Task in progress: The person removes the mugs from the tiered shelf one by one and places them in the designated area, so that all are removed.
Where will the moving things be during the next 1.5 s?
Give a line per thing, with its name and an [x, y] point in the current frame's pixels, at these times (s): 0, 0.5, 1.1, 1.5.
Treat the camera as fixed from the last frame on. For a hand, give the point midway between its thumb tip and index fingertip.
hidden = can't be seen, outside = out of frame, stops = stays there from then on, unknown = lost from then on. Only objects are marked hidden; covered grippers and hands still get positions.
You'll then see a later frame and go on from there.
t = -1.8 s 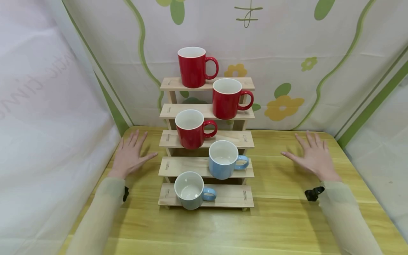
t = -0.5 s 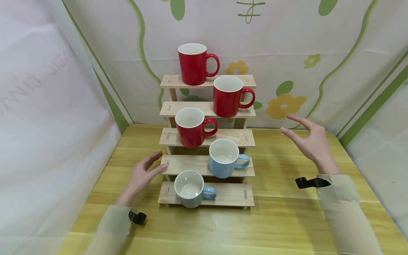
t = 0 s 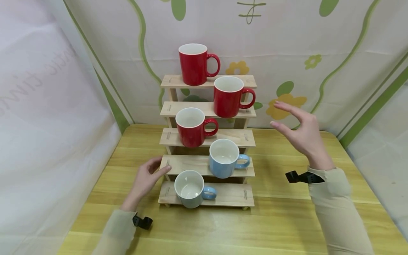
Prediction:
right hand: [275, 113] [264, 102] [240, 73] [226, 56]

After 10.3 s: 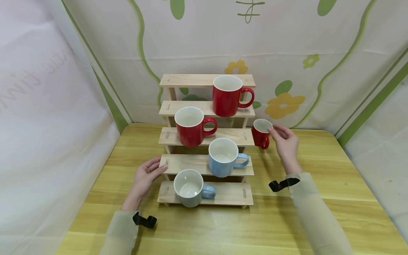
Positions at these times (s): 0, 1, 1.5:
right hand: [273, 126] [257, 98] [247, 90]

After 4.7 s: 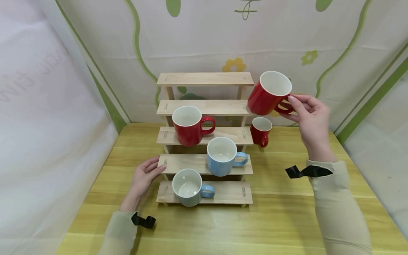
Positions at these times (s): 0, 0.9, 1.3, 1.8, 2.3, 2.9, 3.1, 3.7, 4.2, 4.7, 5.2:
red mug with white interior: [269, 93] [303, 102] [311, 108] [306, 113] [293, 124] [285, 131] stops
right hand: [290, 97] [326, 107] [333, 113] [325, 116] [307, 127] [296, 133] [295, 134] [292, 136] [291, 137] [291, 137] [297, 128]

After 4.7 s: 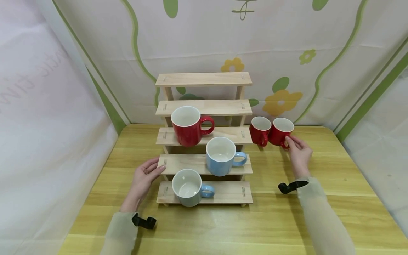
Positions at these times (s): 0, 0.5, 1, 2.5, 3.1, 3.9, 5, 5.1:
red mug with white interior: [187, 126] [187, 126] [187, 126] [187, 126] [187, 126] [188, 125] [193, 118] [195, 117]
right hand: [290, 136] [297, 127] [291, 114] [209, 117] [202, 118] [205, 122] [212, 118] [214, 116]

